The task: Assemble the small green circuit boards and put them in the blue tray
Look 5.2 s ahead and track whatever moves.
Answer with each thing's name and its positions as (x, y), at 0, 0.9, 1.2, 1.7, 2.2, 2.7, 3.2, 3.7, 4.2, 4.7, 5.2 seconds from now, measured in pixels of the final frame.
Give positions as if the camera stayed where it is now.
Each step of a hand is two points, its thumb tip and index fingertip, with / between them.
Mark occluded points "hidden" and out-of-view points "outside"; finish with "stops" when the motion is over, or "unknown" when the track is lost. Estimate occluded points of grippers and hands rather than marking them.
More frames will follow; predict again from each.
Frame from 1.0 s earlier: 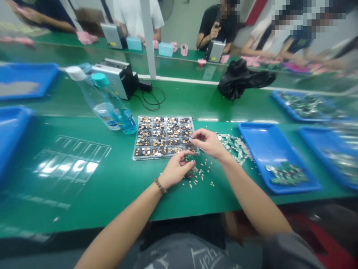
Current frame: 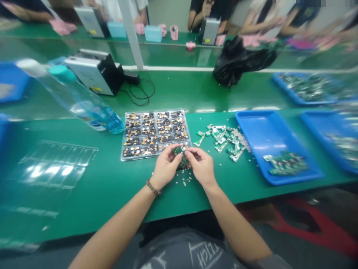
small green circuit board: (179, 151) (179, 152) (179, 151) (178, 151) (179, 152) (173, 153) (273, 159) hidden hidden hidden hidden
small green circuit board: (237, 154) (237, 154) (237, 154) (237, 154) (237, 154) (237, 154) (237, 154) (236, 154) (236, 152) (187, 154) (174, 159)
left hand: (184, 154)/(182, 146) (183, 155)/(182, 146) (183, 154)/(182, 145) (183, 154)/(181, 145) (183, 156)/(182, 146) (181, 155)/(178, 149) (181, 154)/(178, 143) (182, 154)/(180, 145) (184, 158)/(184, 151) (175, 149)/(182, 149) (175, 147)/(180, 148)
right hand: (187, 152)/(185, 150) (187, 152)/(185, 151) (187, 153)/(185, 152) (186, 153)/(185, 152) (186, 153)/(184, 152) (182, 157)/(180, 152) (274, 156)/(276, 157) (239, 152)/(239, 149) (234, 146)/(234, 147) (201, 146)/(197, 150) (187, 162)/(178, 159)

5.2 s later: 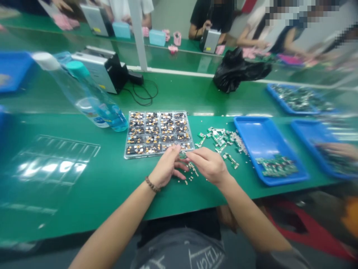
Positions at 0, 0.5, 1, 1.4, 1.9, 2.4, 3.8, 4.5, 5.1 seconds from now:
small green circuit board: (183, 155) (180, 151) (197, 172) (195, 200) (191, 201) (188, 182) (181, 147) stops
tiny black and gold component: hidden hidden hidden hidden hidden (155, 144) (184, 152) stops
left hand: (181, 145)/(184, 148) (187, 155)/(186, 142) (197, 179)/(203, 159) (198, 211)/(214, 198) (195, 211)/(212, 202) (195, 190)/(206, 178) (185, 152)/(183, 143) stops
right hand: (191, 161)/(184, 157) (187, 159)/(183, 158) (199, 166)/(196, 164) (161, 147)/(158, 150) (148, 153)/(151, 152) (156, 143)/(155, 145) (185, 156)/(183, 152) (187, 158)/(184, 155) (187, 158)/(184, 155)

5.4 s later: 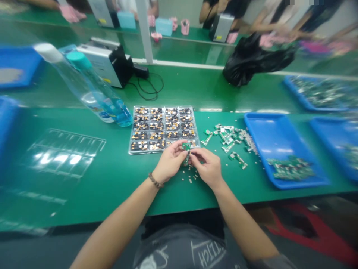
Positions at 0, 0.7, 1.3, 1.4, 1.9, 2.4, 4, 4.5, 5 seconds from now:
small green circuit board: (186, 147) (187, 148) (275, 164) hidden hidden hidden hidden hidden hidden
small green circuit board: (239, 159) (239, 159) (239, 159) (239, 159) (213, 154) (193, 156) (183, 148) (193, 163) (189, 161)
left hand: (191, 152)/(189, 142) (190, 150)/(185, 145) (188, 147)/(185, 142) (187, 147)/(185, 143) (202, 163)/(201, 149) (198, 161)/(198, 149) (193, 153)/(192, 149) (196, 169)/(197, 166) (196, 162)/(194, 157)
right hand: (192, 156)/(188, 153) (187, 158)/(186, 149) (281, 163)/(286, 164) (269, 157)/(272, 155) (217, 163)/(219, 161) (199, 157)/(195, 152) (192, 147)/(191, 150) (152, 143)/(153, 147) (155, 138)/(155, 139)

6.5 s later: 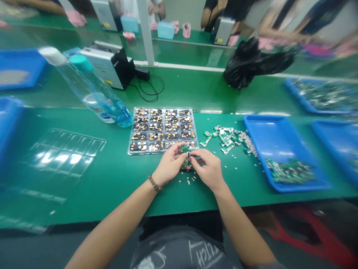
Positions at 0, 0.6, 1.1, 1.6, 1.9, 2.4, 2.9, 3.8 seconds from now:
small green circuit board: (185, 149) (184, 150) (192, 151) (276, 170) (274, 164) (301, 150) (299, 150) (294, 150)
small green circuit board: (206, 139) (206, 139) (206, 139) (206, 139) (206, 139) (206, 139) (206, 139) (188, 150)
left hand: (191, 153)/(189, 145) (191, 154)/(189, 145) (193, 156)/(187, 141) (193, 160)/(195, 148) (193, 159)/(195, 149) (192, 158)/(194, 148) (193, 160)/(196, 153) (191, 152)/(190, 146)
right hand: (193, 158)/(188, 155) (191, 158)/(189, 155) (201, 158)/(199, 156) (279, 174)/(280, 175) (281, 165)/(282, 166) (307, 154)/(312, 157) (269, 141)/(267, 140) (194, 154)/(189, 152)

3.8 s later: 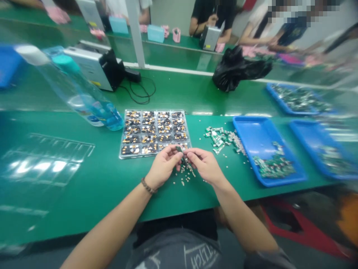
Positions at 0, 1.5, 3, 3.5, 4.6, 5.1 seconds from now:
small green circuit board: (182, 152) (197, 191) (178, 152) (179, 145) (173, 151) (254, 134)
tiny black and gold component: hidden hidden (187, 140) (184, 147) (177, 152) hidden
left hand: (184, 154)/(184, 148) (199, 201)/(207, 193) (186, 157)/(181, 151) (182, 150)/(176, 146) (178, 153)/(177, 148) (186, 157)/(182, 144)
right hand: (187, 155)/(183, 154) (153, 154)/(157, 153) (190, 139)/(189, 138) (187, 148)/(186, 145) (181, 154)/(179, 150) (257, 140)/(256, 138)

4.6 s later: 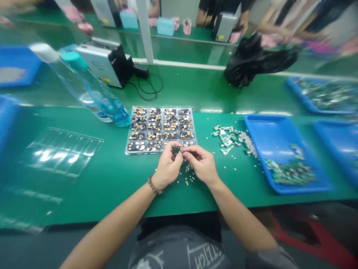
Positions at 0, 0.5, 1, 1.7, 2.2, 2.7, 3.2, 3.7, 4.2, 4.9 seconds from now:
small green circuit board: (176, 150) (270, 134) (291, 150) (295, 151) (295, 151) hidden hidden hidden hidden hidden
small green circuit board: (227, 149) (227, 149) (227, 149) (227, 149) (223, 152) (194, 155) (189, 161) (195, 164) (194, 209) (178, 149)
left hand: (183, 152)/(182, 146) (190, 157)/(187, 143) (190, 159)/(191, 149) (192, 162)/(194, 153) (192, 161)/(194, 153) (196, 162)/(195, 155) (193, 161)/(194, 151) (196, 173)/(203, 158) (197, 219)/(211, 210) (184, 151)/(182, 145)
right hand: (186, 153)/(184, 149) (272, 141)/(271, 139) (293, 153)/(295, 154) (237, 154)/(235, 149) (227, 156)/(223, 156) (200, 156)/(198, 154) (190, 171)/(194, 172) (198, 169)/(198, 169) (161, 148)/(157, 153) (191, 143)/(190, 140)

